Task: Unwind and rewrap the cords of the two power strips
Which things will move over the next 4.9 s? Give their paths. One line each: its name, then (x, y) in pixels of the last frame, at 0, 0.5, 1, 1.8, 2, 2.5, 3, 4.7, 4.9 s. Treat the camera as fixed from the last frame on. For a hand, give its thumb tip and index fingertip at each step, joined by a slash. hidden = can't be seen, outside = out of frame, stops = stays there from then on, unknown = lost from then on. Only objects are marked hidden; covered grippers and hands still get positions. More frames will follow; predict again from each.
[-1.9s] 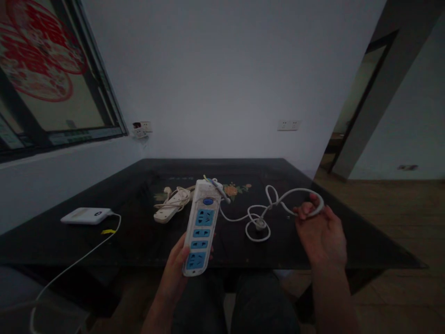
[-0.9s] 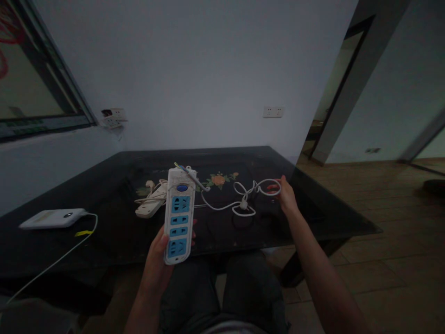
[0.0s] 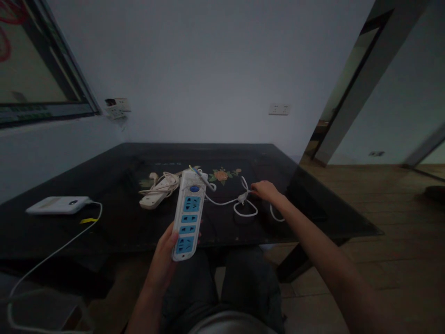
white power strip with blue sockets and cord: (189, 215) (191, 217) (197, 222) (215, 232) (220, 231) (221, 215) (207, 216) (153, 216) (173, 217)
left hand: (180, 229)/(189, 217) (183, 228)/(190, 218) (188, 233)/(194, 224) (204, 245)/(208, 233) (215, 241)/(217, 229) (212, 226)/(215, 217) (197, 223)/(207, 221) (145, 231)/(157, 216) (163, 229)/(173, 217)
right hand: (253, 192)/(253, 192) (256, 185)/(257, 186) (256, 188)/(254, 183) (247, 192)/(241, 182) (238, 183)/(230, 173) (220, 217)/(209, 208) (243, 209)/(242, 206) unknown

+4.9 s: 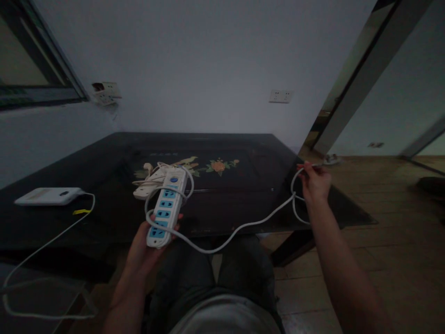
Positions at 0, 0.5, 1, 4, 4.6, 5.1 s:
white power strip with blue sockets and cord: (167, 207) (207, 221) (215, 228) (181, 208) (189, 210) (196, 210)
left hand: (158, 219)/(168, 207) (198, 223)/(209, 227) (205, 228)/(215, 229) (169, 217)/(184, 214) (176, 218)/(194, 217) (187, 218)/(200, 216)
right hand: (304, 163)/(308, 166) (248, 155)/(253, 155) (223, 157)/(235, 162) unknown

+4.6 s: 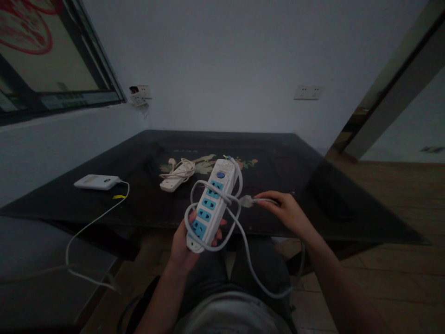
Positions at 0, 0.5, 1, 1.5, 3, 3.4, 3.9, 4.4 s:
white power strip with blue sockets and cord: (211, 204) (217, 205) (221, 206) (225, 209) (197, 201) (228, 217) (238, 221) (241, 230)
left hand: (199, 211)/(215, 211) (208, 212)/(220, 211) (214, 213)/(221, 214) (216, 214)/(222, 216) (190, 211)/(199, 203) (218, 229)/(223, 223) (234, 233)/(235, 225) (242, 240)/(242, 228)
right hand: (257, 202)/(253, 201) (250, 206)/(246, 209) (247, 207)/(241, 211) (244, 219)/(237, 219) (408, 211)/(398, 230) (326, 203)/(335, 206) (239, 214)/(225, 196) (236, 192)/(229, 180)

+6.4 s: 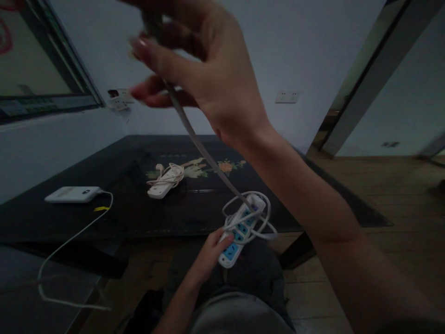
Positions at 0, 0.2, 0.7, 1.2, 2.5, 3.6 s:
white power strip with blue sockets and cord: (241, 231) (225, 214) (208, 207) (218, 222) (228, 227) (193, 185)
left hand: (234, 234)/(237, 231) (221, 223)/(225, 221) (203, 217)/(213, 213) (199, 239)/(215, 230) (221, 226)/(226, 224) (190, 191)/(192, 188)
right hand: (156, 38)/outside (214, 117)/(207, 82) (287, 183)/(284, 170) (265, 182)/(263, 176) (235, 211)/(226, 219) (206, 199)/(193, 199)

